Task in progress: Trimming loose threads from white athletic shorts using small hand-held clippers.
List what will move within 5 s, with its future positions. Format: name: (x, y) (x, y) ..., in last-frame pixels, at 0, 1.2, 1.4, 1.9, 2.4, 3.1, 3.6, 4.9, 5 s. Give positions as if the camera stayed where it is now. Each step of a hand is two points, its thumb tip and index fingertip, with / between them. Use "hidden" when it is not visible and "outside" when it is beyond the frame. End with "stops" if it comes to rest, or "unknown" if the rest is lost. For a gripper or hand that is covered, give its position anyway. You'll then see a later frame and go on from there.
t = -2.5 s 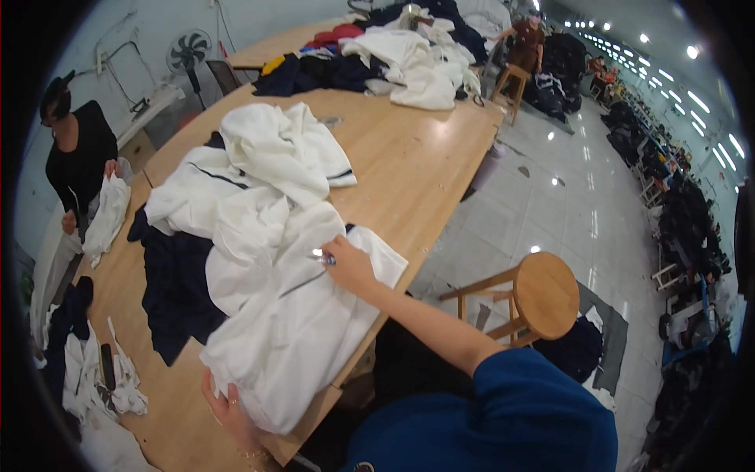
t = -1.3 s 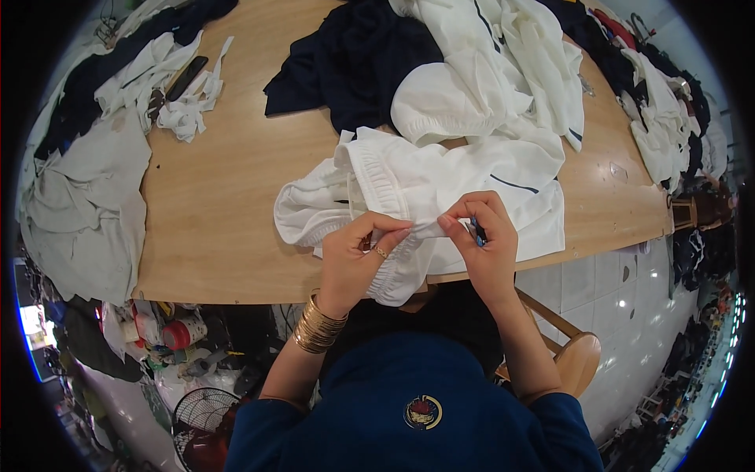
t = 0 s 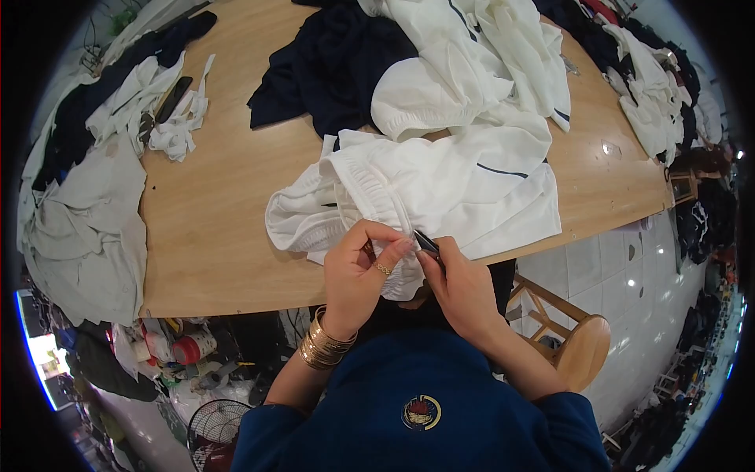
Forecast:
white shorts with navy stripe: (419, 198) (410, 198) (414, 194) (438, 191) (462, 190) (456, 194) (437, 200) (416, 203) (414, 204)
blue thread clippers: (427, 243) (449, 207) (438, 215) (454, 250) (388, 263) (419, 237) (440, 245) (417, 252) (419, 256)
left hand: (407, 243)/(400, 238) (364, 216)/(350, 181) (392, 225)/(380, 180) (404, 231)/(408, 207) (363, 218)/(361, 213) (346, 229)/(345, 232) (361, 243)/(359, 241) (385, 252)/(382, 250) (383, 251)/(381, 249)
right hand: (418, 258)/(437, 260) (430, 206)/(428, 193) (414, 217)/(414, 196) (428, 249)/(426, 229) (395, 269)/(392, 242) (408, 255)/(424, 224) (428, 258)/(443, 228) (414, 263)/(432, 252) (417, 266)/(434, 257)

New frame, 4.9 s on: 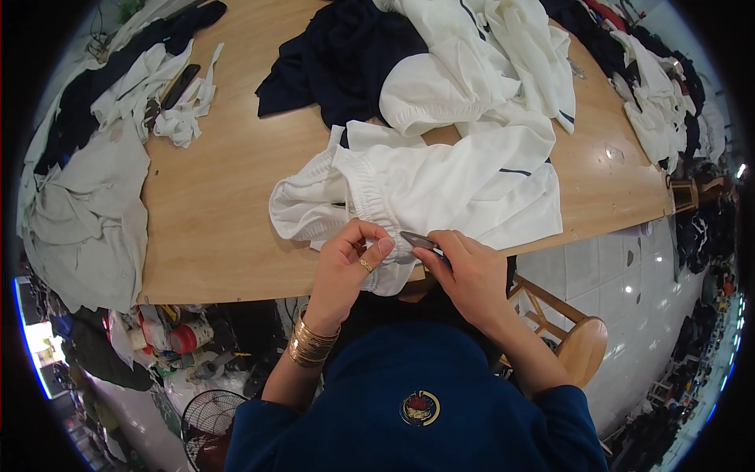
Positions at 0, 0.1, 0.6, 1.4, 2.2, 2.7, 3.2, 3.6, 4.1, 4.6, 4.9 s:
white shorts with navy stripe: (422, 195) (420, 195) (422, 192) (421, 195) (410, 201) stops
blue thread clippers: (422, 243) (424, 247) (417, 248) (446, 216) (443, 227) (445, 238) (430, 243) (425, 241) (421, 241) (581, 202) (525, 181)
left hand: (390, 242)/(387, 240) (389, 240)/(386, 239) (387, 242)/(386, 239) (255, 204)/(264, 197) (402, 248)/(405, 235) (398, 242)/(395, 235) (397, 230)/(393, 229) (397, 230)/(393, 228) (397, 230)/(390, 229) (189, 259)/(197, 246) (225, 237)/(229, 223)
right hand: (419, 254)/(436, 244) (422, 257)/(439, 248) (416, 259)/(436, 252) (438, 226)/(453, 208) (435, 229)/(436, 220) (439, 244)/(440, 228) (423, 248)/(439, 240) (418, 246)/(435, 242) (416, 245)/(432, 241) (562, 191)/(566, 196) (511, 180)/(519, 176)

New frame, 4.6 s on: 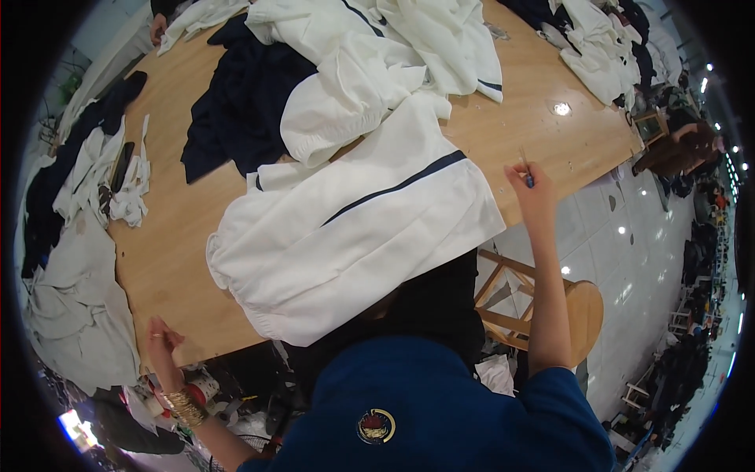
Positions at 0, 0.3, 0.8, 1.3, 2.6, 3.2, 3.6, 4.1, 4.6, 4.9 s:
white shorts with navy stripe: (352, 227) (347, 227) (335, 240) (330, 247) (333, 239) (366, 241) (371, 257) (332, 230) (325, 239) (324, 242)
blue thread clippers: (527, 175) (457, 171) (408, 271) (502, 196) (485, 214) (497, 201) (463, 182) (395, 197) (340, 247) (343, 260)
left hand: (165, 327)/(168, 314) (184, 304)/(185, 290) (329, 263)/(324, 236) (288, 266)/(283, 242) (331, 244)/(325, 217) (406, 180)/(409, 178) (385, 196)/(381, 194) (282, 202)/(284, 196) (324, 255)/(326, 242) (321, 263)/(326, 247)
right hand: (502, 169)/(510, 173) (442, 174)/(450, 166) (396, 268)/(391, 255) (485, 191)/(485, 188) (458, 225)/(454, 220) (478, 194)/(471, 195) (440, 179)/(432, 176) (372, 196)/(380, 170) (341, 244)/(334, 225) (343, 252)/(338, 240)

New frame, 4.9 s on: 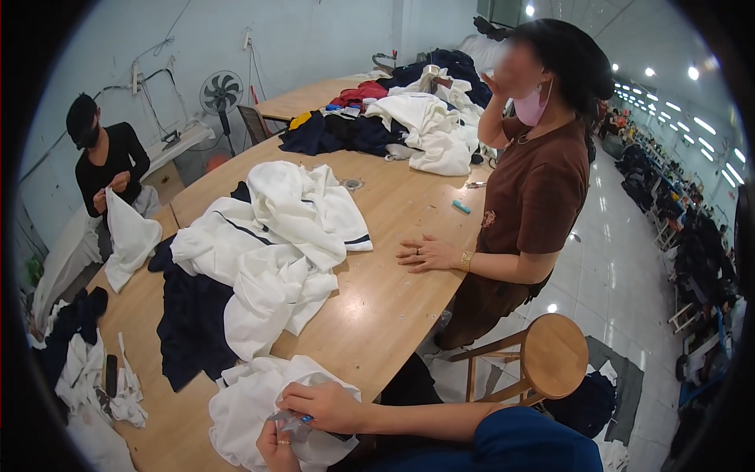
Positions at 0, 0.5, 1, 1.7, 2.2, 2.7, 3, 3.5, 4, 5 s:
white shorts with navy stripe: (281, 411) (279, 406) (283, 401) (292, 407) (280, 413) (288, 410) (294, 406) (293, 409) stops
blue thread clippers: (297, 418) (306, 414) (303, 411) (313, 421) (312, 428) (304, 428) (301, 423) (287, 429) (294, 428) (355, 340)
left hand: (286, 425)/(286, 414) (286, 419)/(295, 414) (285, 419)/(295, 418) (289, 421)/(293, 417) (298, 432)/(293, 421) (300, 430)/(292, 421) (295, 423)/(291, 416) (287, 425)/(287, 420) (286, 426)/(279, 421) (277, 426)/(273, 422)
right hand: (296, 413)/(287, 406) (301, 414)/(289, 403) (301, 415)/(291, 405) (314, 424)/(300, 415) (315, 426)/(303, 419) (311, 430)/(297, 420) (304, 427)/(284, 417) (295, 430)/(281, 420) (302, 430)/(293, 418) (438, 322)/(436, 316)

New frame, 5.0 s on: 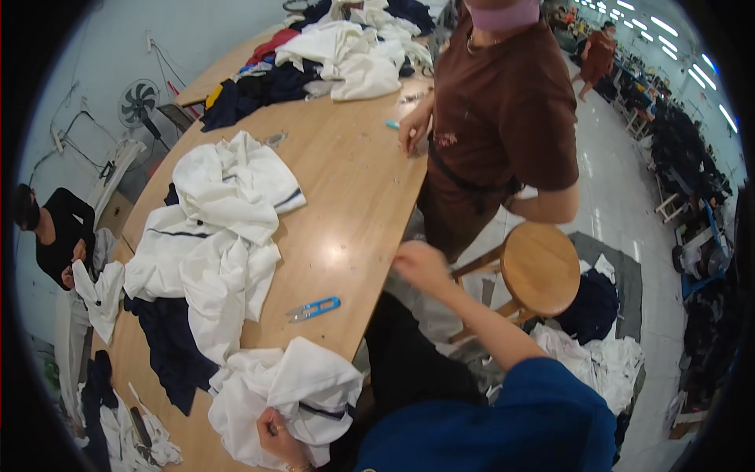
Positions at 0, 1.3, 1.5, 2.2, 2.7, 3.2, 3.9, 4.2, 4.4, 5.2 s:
white shorts with navy stripe: (285, 399) (282, 393) (289, 385) (382, 374) stops
black cable: (524, 176) (524, 176) (524, 176) (524, 176) (524, 176) (524, 176) (528, 183) (518, 190) (518, 189) (542, 174)
left hand: (276, 417)/(273, 414) (280, 411)/(275, 412) (265, 401)/(260, 400) (370, 325)/(374, 300) (588, 254)/(600, 243) (501, 271)/(503, 253) (495, 196)/(495, 198) (488, 200)/(485, 197) (489, 196)/(483, 190) (487, 198)/(499, 190)
right hand: (398, 264)/(395, 258) (485, 195)/(485, 196) (486, 207)/(486, 208) (506, 194)/(510, 194) (492, 207)/(495, 205) (495, 270)/(498, 270) (504, 212)/(496, 211) (493, 193)/(493, 196) (515, 180)/(516, 183) (509, 190)/(511, 178)

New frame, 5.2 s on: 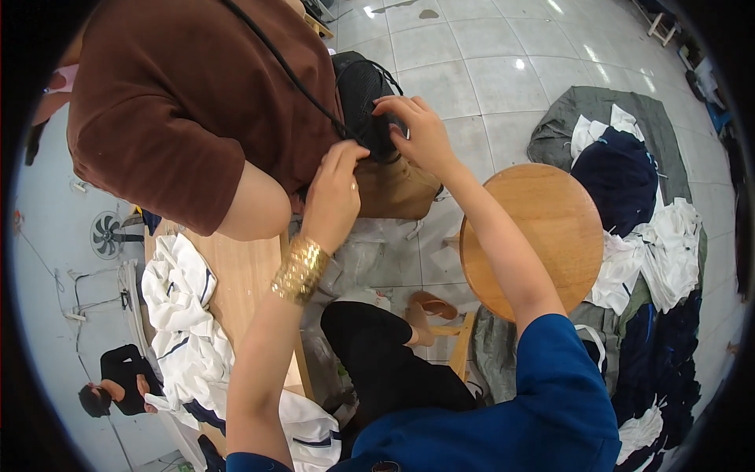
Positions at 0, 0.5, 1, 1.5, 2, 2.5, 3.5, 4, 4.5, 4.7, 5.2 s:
black cable: (344, 132) (349, 112) (360, 121) (329, 115) (299, 127) (299, 127) (299, 127) (325, 89) (344, 70) (357, 87) (372, 141)
left hand: (352, 173)/(363, 150) (355, 140)/(359, 128) (360, 131)/(354, 106) (350, 121)/(345, 110) (346, 116)/(344, 108) (346, 116)/(345, 109) (353, 110)/(349, 88) (393, 160)/(381, 135) (402, 164)/(395, 127) (400, 164)/(393, 135) (407, 176)/(398, 151)
right hand: (395, 125)/(384, 110) (402, 124)/(389, 116) (415, 135)/(400, 127) (366, 127)/(378, 103) (379, 135)/(374, 115) (397, 138)/(378, 118) (400, 101)/(379, 97) (392, 104)/(385, 82) (379, 101)/(396, 90) (384, 102)/(395, 98) (385, 131)/(393, 99)

